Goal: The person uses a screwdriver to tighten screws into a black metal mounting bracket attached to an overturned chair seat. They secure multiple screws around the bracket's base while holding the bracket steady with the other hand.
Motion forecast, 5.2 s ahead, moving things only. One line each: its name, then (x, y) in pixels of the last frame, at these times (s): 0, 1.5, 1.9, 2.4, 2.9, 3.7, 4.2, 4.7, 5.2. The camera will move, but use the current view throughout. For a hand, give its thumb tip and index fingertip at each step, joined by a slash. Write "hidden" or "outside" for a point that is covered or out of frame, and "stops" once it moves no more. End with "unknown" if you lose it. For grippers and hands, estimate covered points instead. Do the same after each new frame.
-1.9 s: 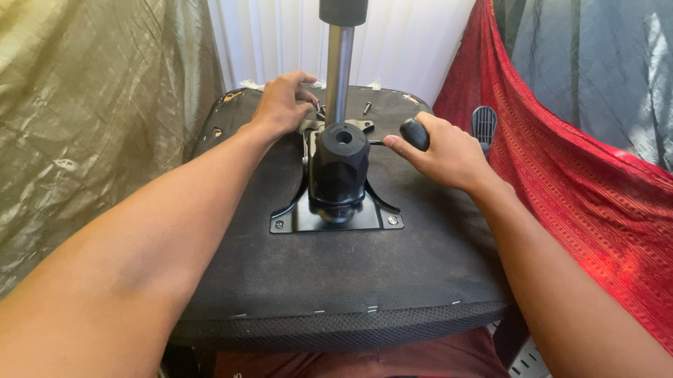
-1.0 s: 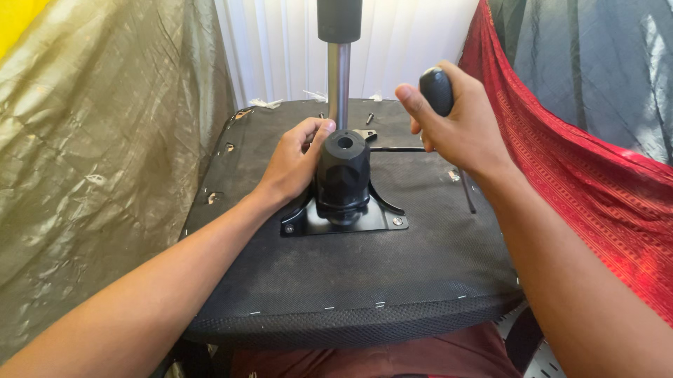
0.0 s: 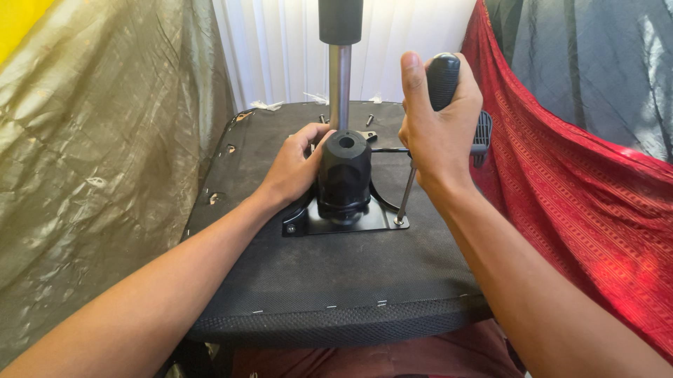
black-handled screwdriver: (430, 121) (404, 134) (416, 131) (423, 131) (424, 131) (431, 132) (436, 134) (433, 132) (426, 134)
right hand: (409, 59)/(421, 84) (444, 65)/(391, 106) (464, 64)/(398, 88) (476, 68)/(412, 88) (465, 66)/(418, 108) (481, 75)/(426, 113) (452, 79)/(435, 129) (490, 73)/(432, 109) (439, 83)/(418, 131)

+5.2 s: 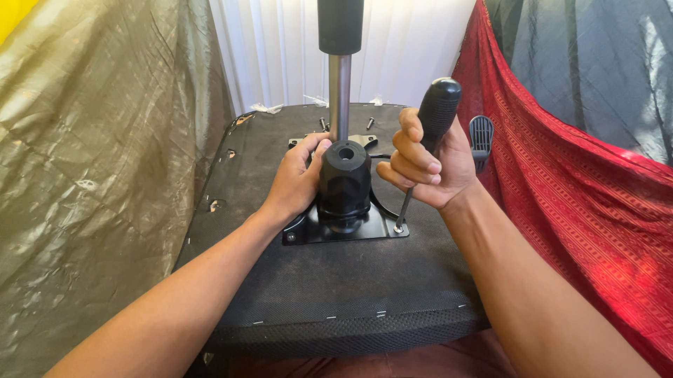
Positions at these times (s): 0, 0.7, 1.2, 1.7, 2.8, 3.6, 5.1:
right hand: (442, 91)/(420, 139) (471, 86)/(416, 139) (444, 98)/(416, 145) (473, 91)/(425, 128) (480, 90)/(420, 131) (462, 88)/(410, 124) (465, 95)/(411, 136)

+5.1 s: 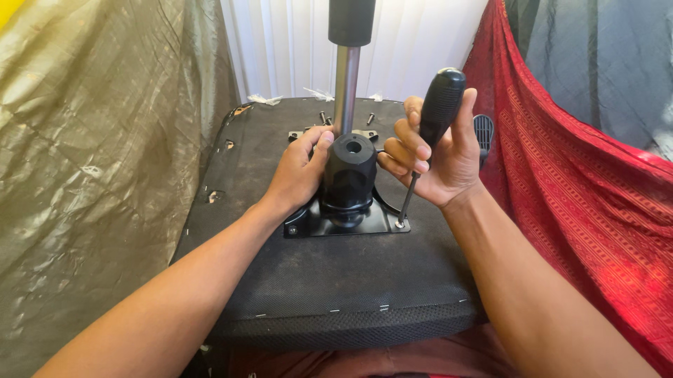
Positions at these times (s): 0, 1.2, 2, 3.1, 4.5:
black-handled screwdriver: (429, 138) (430, 139) (416, 136) (426, 139) (428, 120)
right hand: (479, 91)/(422, 131) (437, 101)/(422, 133) (456, 89)/(399, 127) (449, 95)/(418, 139) (470, 76)/(423, 102)

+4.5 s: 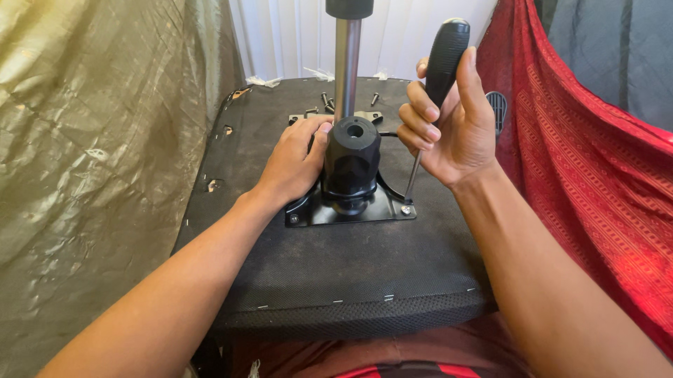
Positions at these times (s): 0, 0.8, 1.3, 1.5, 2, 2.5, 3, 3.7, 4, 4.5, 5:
black-handled screwdriver: (432, 102) (430, 111) (427, 115) (428, 119) (434, 118) stops
right hand: (479, 51)/(427, 82) (478, 58)/(424, 94) (474, 60)/(421, 106) (477, 65)/(418, 119) (485, 64)/(426, 115) (492, 59)/(413, 101) (466, 66)/(420, 112) (491, 57)/(426, 107) stops

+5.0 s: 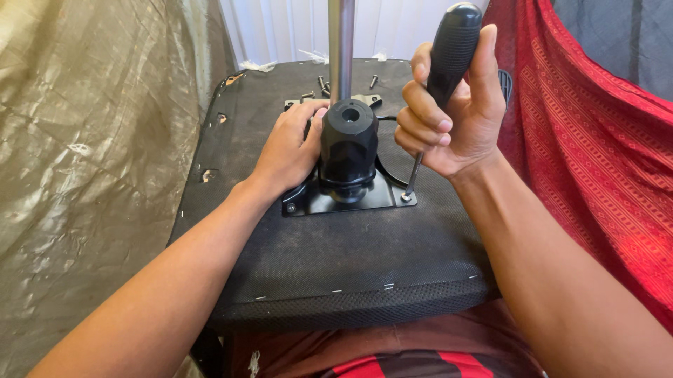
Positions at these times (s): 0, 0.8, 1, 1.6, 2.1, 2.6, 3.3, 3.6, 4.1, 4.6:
black-handled screwdriver: (437, 97) (426, 103) (425, 102) (422, 101) (422, 102) (424, 102) (428, 100) stops
left hand: (323, 114)/(331, 106) (322, 115)/(330, 107) (322, 114)/(331, 106) (321, 114)/(331, 108) (321, 115)/(329, 109) (321, 115)/(328, 108) (319, 116)/(328, 109) (320, 116)/(327, 107) (322, 120)/(326, 107) (335, 139)/(324, 108)
right hand: (500, 35)/(430, 87) (465, 42)/(410, 90) (438, 48)/(399, 93) (446, 42)/(403, 95) (438, 50)/(395, 94) (446, 45)/(407, 98) (436, 49)/(413, 92) (482, 33)/(414, 78) (452, 41)/(416, 92) (479, 29)/(412, 82)

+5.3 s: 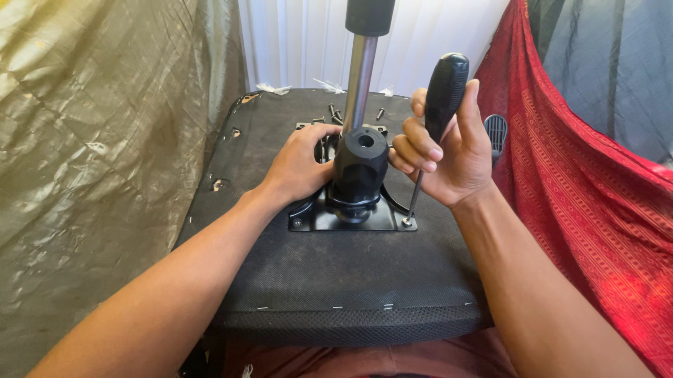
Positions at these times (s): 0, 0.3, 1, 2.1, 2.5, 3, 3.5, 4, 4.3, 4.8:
right hand: (478, 85)/(422, 116) (465, 79)/(426, 123) (477, 81)/(421, 111) (473, 86)/(424, 129) (484, 87)/(424, 116) (485, 89)/(423, 118) (487, 83)/(429, 129) (471, 86)/(436, 140) (485, 88)/(430, 120) (481, 93)/(423, 121)

